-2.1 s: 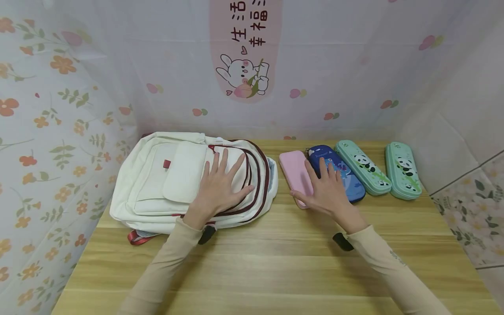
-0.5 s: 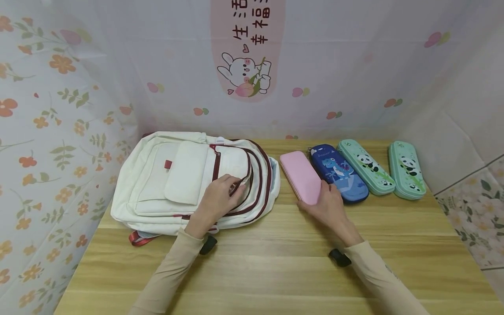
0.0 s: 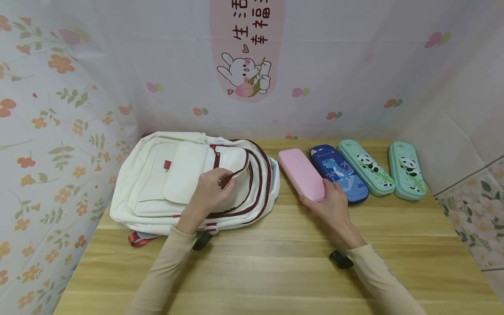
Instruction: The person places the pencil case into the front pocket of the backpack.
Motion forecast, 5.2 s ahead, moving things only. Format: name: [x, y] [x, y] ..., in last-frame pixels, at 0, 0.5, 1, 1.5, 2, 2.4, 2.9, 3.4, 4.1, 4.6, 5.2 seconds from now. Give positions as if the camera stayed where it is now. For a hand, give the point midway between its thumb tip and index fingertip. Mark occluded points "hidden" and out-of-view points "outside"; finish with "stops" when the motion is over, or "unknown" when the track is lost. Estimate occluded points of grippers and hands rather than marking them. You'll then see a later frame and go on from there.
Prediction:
pink pencil case: [302, 174] [288, 168] [263, 177] [240, 186] [229, 187] [226, 187] [223, 192] stops
left hand: [237, 179] [226, 173] [215, 169] [212, 167] [209, 168] [210, 167] [204, 167] [196, 170] [191, 174] [189, 177] [185, 179]
right hand: [316, 188] [306, 181] [283, 186] [261, 188] [247, 186] [235, 188] [227, 195] [225, 195] [272, 168] [321, 171] [350, 185]

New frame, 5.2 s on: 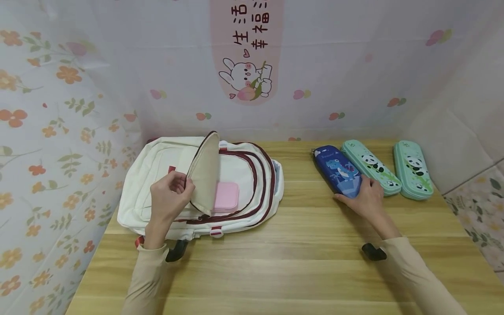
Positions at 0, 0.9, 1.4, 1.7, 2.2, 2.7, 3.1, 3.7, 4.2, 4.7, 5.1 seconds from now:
blue dinosaur pencil case: [340, 173] [340, 170] [307, 159] [285, 160] [262, 166] [250, 168] [240, 167] [233, 166] [231, 166] stops
right hand: [354, 186] [360, 183] [327, 172] [306, 170] [284, 171] [270, 170] [264, 167] [253, 165] [245, 165] [238, 167] [237, 167]

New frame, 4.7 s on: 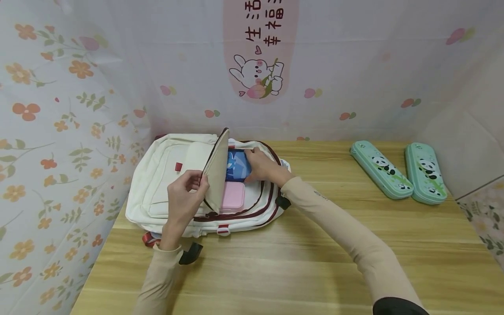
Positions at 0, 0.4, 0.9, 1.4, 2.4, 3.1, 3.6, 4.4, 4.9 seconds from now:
mint green panda pencil case: [382, 170] [382, 170] [382, 170] [382, 170] [382, 170] [382, 170] [380, 167] [376, 168] [373, 162]
right hand: [246, 165] [245, 166] [242, 166] [253, 165] [308, 154] [364, 160] [389, 176] [387, 189] [387, 178]

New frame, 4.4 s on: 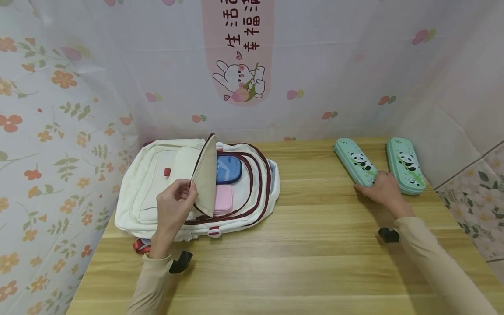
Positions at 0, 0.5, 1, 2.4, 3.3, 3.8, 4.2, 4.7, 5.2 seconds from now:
mint green panda pencil case: [358, 164] [354, 158] [328, 154] [266, 179] [259, 190] [253, 187] [247, 186] [242, 184] [233, 185]
left hand: [197, 186] [196, 186] [196, 186] [197, 187] [197, 178] [197, 173] [200, 170] [207, 170] [211, 170]
right hand: [370, 184] [369, 173] [346, 169] [290, 190] [285, 195] [285, 189] [279, 187] [272, 184] [261, 185]

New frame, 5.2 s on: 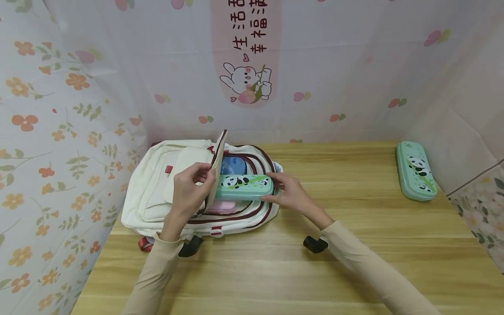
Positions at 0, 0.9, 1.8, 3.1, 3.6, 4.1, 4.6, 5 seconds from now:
left hand: [216, 171] [216, 171] [215, 173] [210, 178] stops
right hand: [266, 187] [244, 189] [246, 188] [308, 178] [332, 176] [358, 169] [393, 165] [413, 171]

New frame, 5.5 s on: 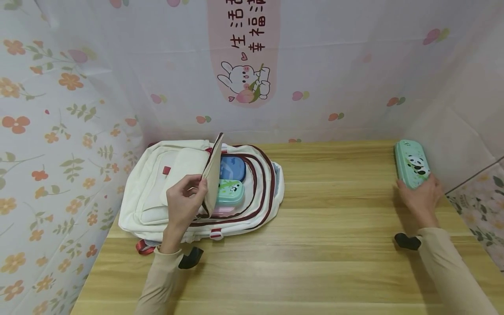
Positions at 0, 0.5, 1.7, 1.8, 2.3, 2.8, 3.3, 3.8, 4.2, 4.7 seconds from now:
mint green panda pencil case: [413, 167] [415, 168] [383, 153] [376, 151] [353, 150] [331, 152] [309, 156] [290, 164] [276, 172] [268, 173]
right hand: [422, 178] [425, 183] [399, 171] [393, 169] [371, 167] [351, 168] [331, 172] [312, 179] [301, 184] [297, 179]

